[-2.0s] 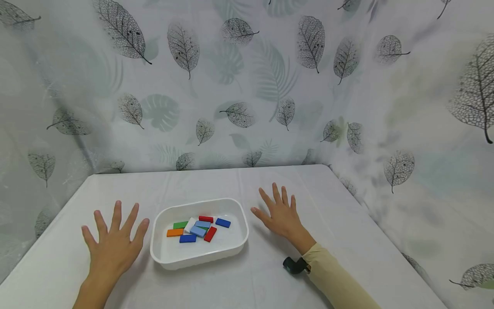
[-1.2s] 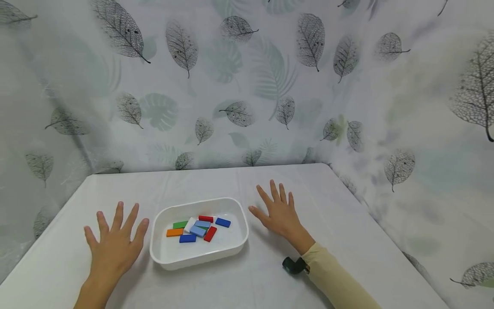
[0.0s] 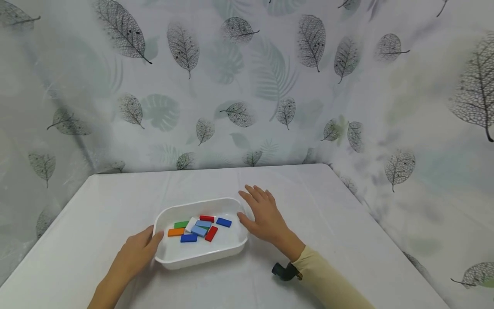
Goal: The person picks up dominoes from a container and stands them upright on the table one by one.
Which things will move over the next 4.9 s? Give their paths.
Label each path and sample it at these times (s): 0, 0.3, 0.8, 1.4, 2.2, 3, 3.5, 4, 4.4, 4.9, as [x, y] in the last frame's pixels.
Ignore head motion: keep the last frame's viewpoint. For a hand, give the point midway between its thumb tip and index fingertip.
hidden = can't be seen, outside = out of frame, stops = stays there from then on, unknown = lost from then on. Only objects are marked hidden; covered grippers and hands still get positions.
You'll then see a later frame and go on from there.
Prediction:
dark blue domino: [224, 222] [224, 222] [224, 222] [219, 222] [219, 222] [217, 212] [225, 200] [239, 192] [248, 194] [254, 196]
right hand: [241, 204] [221, 213] [217, 223] [222, 225] [223, 225] [217, 215] [226, 202] [239, 193] [248, 193] [255, 196]

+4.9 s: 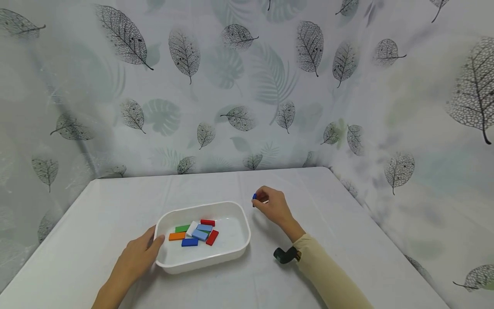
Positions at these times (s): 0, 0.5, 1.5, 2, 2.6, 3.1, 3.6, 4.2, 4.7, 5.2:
right hand: [255, 200] [258, 203] [260, 207] [260, 204] [253, 196] [243, 196] [228, 201] [218, 212] [213, 223] [213, 230]

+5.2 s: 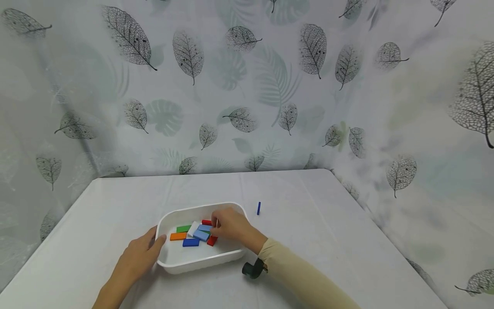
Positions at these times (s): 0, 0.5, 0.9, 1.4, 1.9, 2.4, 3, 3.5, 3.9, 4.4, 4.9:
red domino: [212, 240] [212, 241] [212, 241] [220, 243] [219, 233] [218, 223] [220, 211] [227, 210] [234, 205] [246, 198] [256, 198]
right hand: [214, 231] [215, 234] [214, 235] [215, 236] [217, 235] [215, 226] [219, 213] [226, 207] [235, 201] [246, 195] [257, 196]

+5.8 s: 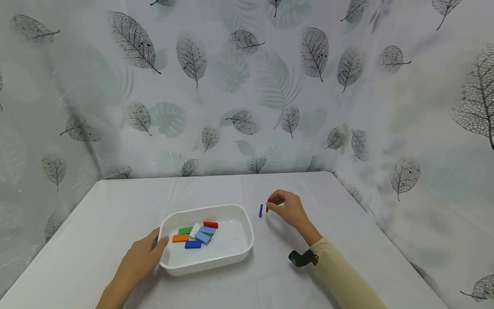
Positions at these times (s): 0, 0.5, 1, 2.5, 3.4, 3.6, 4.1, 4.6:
right hand: [270, 204] [271, 208] [271, 210] [231, 200] [204, 217] [202, 222] [198, 228] [196, 233]

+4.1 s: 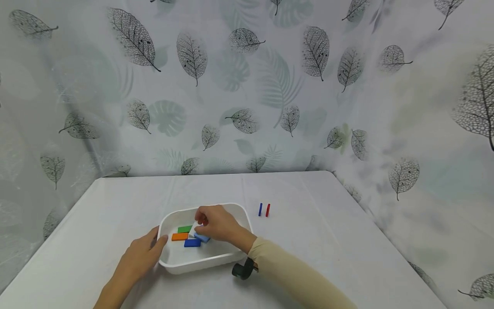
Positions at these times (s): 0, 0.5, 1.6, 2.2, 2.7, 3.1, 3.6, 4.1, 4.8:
light blue domino: [202, 238] hidden [200, 232] [199, 231] [203, 225] [207, 217] [215, 208] [231, 200] [253, 196]
right hand: [198, 227] [196, 232] [203, 236] [201, 235] [204, 227] [207, 219] [216, 211] [233, 202] [255, 196]

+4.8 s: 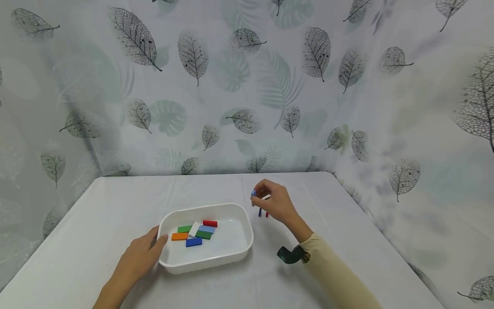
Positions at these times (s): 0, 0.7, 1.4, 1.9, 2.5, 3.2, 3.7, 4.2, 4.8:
light blue domino: [253, 197] [270, 201] [279, 208] [280, 212] stops
right hand: [255, 196] [272, 198] [280, 206] [282, 210] [283, 212] [281, 203] [261, 198] [232, 202] [215, 207]

